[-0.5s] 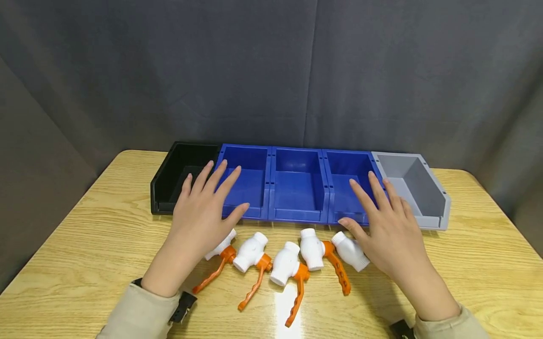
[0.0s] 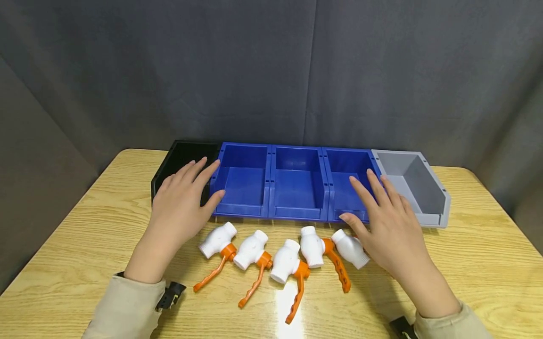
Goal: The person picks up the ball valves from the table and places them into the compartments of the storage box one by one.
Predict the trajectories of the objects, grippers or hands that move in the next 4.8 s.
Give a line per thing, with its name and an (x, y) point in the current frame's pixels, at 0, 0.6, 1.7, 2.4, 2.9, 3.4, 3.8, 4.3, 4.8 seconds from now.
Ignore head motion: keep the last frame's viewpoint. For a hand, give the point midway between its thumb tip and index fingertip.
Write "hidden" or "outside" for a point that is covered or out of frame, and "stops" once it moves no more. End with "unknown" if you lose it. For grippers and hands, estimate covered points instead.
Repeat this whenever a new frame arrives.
white ball valve with orange handle: (353, 249) (353, 249) (353, 249) (353, 249) (353, 249) (351, 246) (350, 246) (354, 243) (366, 234)
left hand: (225, 178) (206, 181) (199, 197) (200, 201) stops
right hand: (342, 195) (343, 194) (345, 217) (338, 239) (337, 241) (338, 242) (340, 243) (346, 240) (358, 230)

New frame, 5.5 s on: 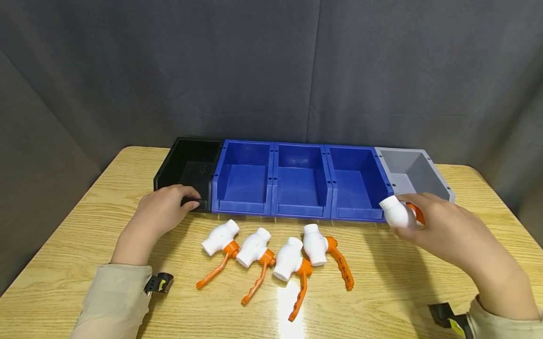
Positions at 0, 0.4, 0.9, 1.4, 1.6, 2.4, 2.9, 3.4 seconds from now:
white ball valve with orange handle: (402, 215) (418, 202) (429, 192) (431, 187) (430, 184) (418, 169) (412, 166) (402, 171)
right hand: (388, 212) (401, 199) (414, 190) (417, 186) (415, 183) (406, 168) (400, 166) (395, 172)

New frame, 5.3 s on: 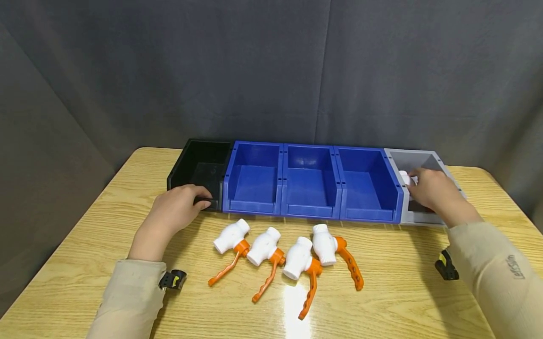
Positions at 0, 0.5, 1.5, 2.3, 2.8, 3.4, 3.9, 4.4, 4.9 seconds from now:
right hand: (404, 179) (404, 177) (397, 187) (369, 207) (350, 220) (332, 232) (323, 240) (318, 240) (313, 244)

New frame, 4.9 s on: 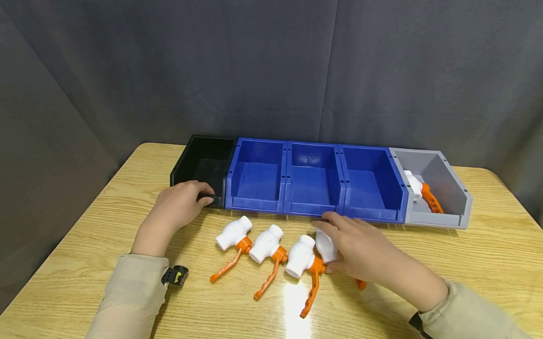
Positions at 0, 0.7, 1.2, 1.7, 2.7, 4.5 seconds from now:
white ball valve with orange handle: (329, 245) (328, 246) (328, 246) (331, 247) (349, 245) (374, 188)
right hand: (316, 243) (316, 247) (317, 249) (319, 249) (335, 246) (361, 197)

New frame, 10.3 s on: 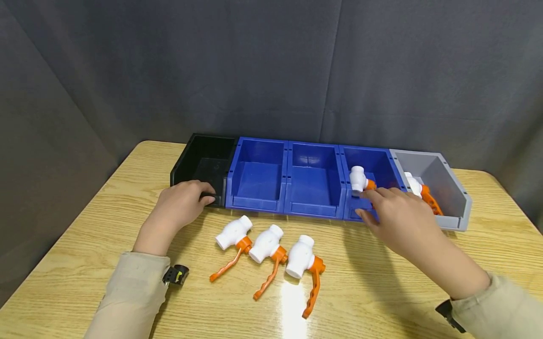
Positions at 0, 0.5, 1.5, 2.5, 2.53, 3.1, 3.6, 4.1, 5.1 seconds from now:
right hand: (357, 204) (348, 222) (323, 252) (303, 255) (302, 255) (293, 255) (292, 257) (292, 258) (294, 248)

